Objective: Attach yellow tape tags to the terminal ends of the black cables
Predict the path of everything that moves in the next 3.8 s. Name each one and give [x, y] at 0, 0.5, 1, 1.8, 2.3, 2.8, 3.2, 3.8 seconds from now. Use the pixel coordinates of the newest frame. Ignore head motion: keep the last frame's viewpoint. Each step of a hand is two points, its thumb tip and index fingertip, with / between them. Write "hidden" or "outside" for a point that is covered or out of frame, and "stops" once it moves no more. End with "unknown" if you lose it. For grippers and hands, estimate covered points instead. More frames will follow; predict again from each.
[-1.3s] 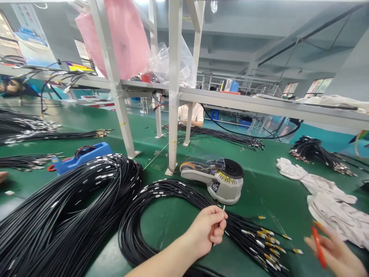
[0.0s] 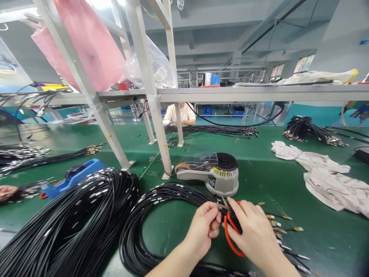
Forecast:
red-handled scissors: [232, 228] [232, 223] [228, 223] [226, 224] [276, 233] [336, 243] stops
yellow tape tag: hidden hidden hidden hidden hidden [290, 207] [222, 207] [223, 210]

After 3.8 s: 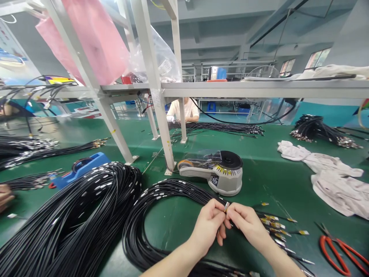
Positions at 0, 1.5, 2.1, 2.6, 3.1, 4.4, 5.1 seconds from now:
black cable with metal terminal: [224, 213] [221, 212] [221, 210] [224, 213] [227, 214] [235, 221] [235, 221]
yellow tape tag: [225, 209] hidden [221, 207] [224, 210] [226, 212] [237, 217] [237, 217]
yellow tape tag: hidden hidden hidden hidden hidden [236, 175] [253, 210]
left hand: [227, 211]/[226, 212] [223, 205]/[219, 212] [227, 211]/[217, 212] [228, 212]/[223, 219] [229, 213]/[230, 227] [235, 248]/[239, 240] [249, 276]/[252, 271]
right hand: [227, 208]/[232, 224] [223, 209]/[229, 226] [229, 206]/[222, 206] [227, 207]/[226, 214] [229, 209]/[228, 215] [238, 172]/[237, 178] [253, 213]/[253, 214]

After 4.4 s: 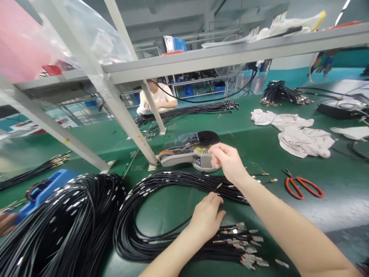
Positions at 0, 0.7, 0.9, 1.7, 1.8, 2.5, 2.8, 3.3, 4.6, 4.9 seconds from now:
black cable with metal terminal: hidden [240, 228] [234, 215] [209, 188] [208, 190] [207, 182] [207, 183] stops
yellow tape tag: [210, 151] [231, 176] [230, 180] [213, 169] [211, 170] [209, 166] [208, 169] [208, 169] [212, 165] [212, 166]
left hand: [222, 212]/[225, 204] [236, 229]/[238, 224] [233, 214]/[233, 217] [211, 181]/[214, 193] [210, 183]/[212, 193] [210, 181]/[207, 183] [210, 182]/[207, 188] [210, 183]/[208, 188] [208, 188]/[204, 196] [210, 192]/[207, 194]
right hand: [212, 148]/[212, 153] [231, 179]/[232, 180] [230, 183]/[229, 183] [210, 176]/[212, 174] [210, 177]/[210, 175] [210, 176]/[209, 168] [208, 181]/[208, 170] [208, 181]/[208, 170] [209, 178]/[212, 169] [208, 177]/[212, 168]

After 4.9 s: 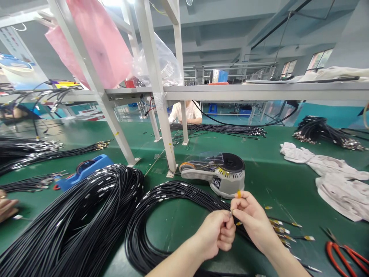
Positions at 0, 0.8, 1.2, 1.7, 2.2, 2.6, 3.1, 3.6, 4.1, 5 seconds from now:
black cable with metal terminal: [230, 215] [228, 211] [228, 211] [229, 210] [226, 207] [226, 208] [228, 210] [231, 214] [230, 217] [240, 224]
yellow tape tag: [239, 195] [230, 208] [230, 208] [229, 208] [228, 207] [227, 206] [229, 209] [232, 212] [233, 215] [243, 222]
left hand: [231, 223]/[228, 225] [230, 210]/[228, 210] [231, 211]/[230, 212] [232, 207]/[226, 214] [227, 203]/[223, 209] [229, 208]/[223, 210] [230, 210]/[228, 217] [233, 213]/[234, 224] [230, 221]/[232, 223] [244, 238]/[246, 241]
right hand: [233, 206]/[237, 197] [232, 208]/[236, 223] [230, 208]/[235, 225] [230, 210]/[232, 223] [233, 202]/[229, 208] [231, 207]/[231, 213] [230, 206]/[231, 214] [232, 210]/[233, 214] [233, 183]/[230, 184] [249, 205]/[247, 202]

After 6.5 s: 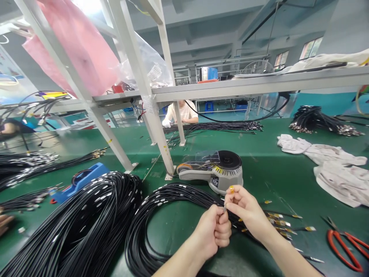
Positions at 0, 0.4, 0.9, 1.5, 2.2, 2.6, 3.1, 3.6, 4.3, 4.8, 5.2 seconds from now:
black cable with metal terminal: [224, 209] [221, 203] [223, 204] [223, 204] [219, 203] [221, 205] [221, 205] [223, 205] [224, 208] [207, 201] [198, 194]
yellow tape tag: [232, 189] [232, 193] [223, 202] [222, 202] [220, 201] [222, 203] [223, 200] [224, 202] [225, 204] [209, 193] [198, 189]
left hand: [224, 212]/[218, 221] [223, 204]/[220, 202] [224, 203]/[222, 204] [224, 204]/[223, 207] [216, 196]/[216, 207] [226, 207]/[220, 207] [223, 203]/[223, 209] [224, 203]/[225, 213] [224, 207]/[225, 216] [209, 195]/[210, 203] [198, 190]/[197, 200]
right hand: [226, 202]/[229, 195] [230, 195]/[232, 204] [225, 203]/[228, 218] [224, 202]/[229, 216] [229, 199]/[224, 200] [226, 199]/[228, 206] [226, 198]/[226, 206] [225, 199]/[228, 208] [229, 201]/[229, 210] [222, 170]/[221, 174] [217, 168]/[218, 172]

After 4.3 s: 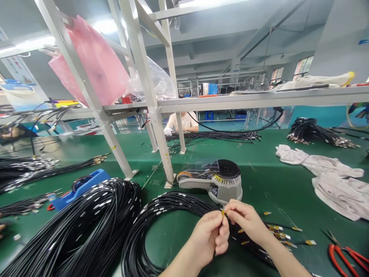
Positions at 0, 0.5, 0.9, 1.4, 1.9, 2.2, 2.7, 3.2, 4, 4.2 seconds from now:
black cable with metal terminal: [222, 217] [206, 209] [197, 202] [234, 234] [228, 242] [228, 242] hidden hidden hidden hidden
black cable with metal terminal: hidden hidden hidden hidden hidden outside [230, 253] [216, 238] [210, 236] [209, 230]
yellow tape tag: [223, 213] [208, 201] [198, 197] [239, 231] hidden hidden hidden hidden hidden hidden
yellow tape tag: hidden [219, 180] [215, 177] [226, 187] [264, 232] [262, 235] [243, 223] [220, 212] [216, 208] [218, 224]
left hand: [223, 215]/[223, 225] [208, 203]/[209, 211] [197, 198]/[196, 208] [231, 240]/[236, 239] outside outside [230, 258]/[227, 258] [222, 245]/[218, 245] [213, 239]/[212, 242] [211, 233]/[211, 230]
right hand: [227, 210]/[227, 219] [221, 179]/[220, 183] [216, 176]/[218, 181] [225, 189]/[222, 191] [263, 236]/[261, 236] [261, 238]/[259, 239] [242, 240]/[238, 227] [218, 227]/[217, 214] [212, 221]/[213, 210] [216, 221]/[219, 233]

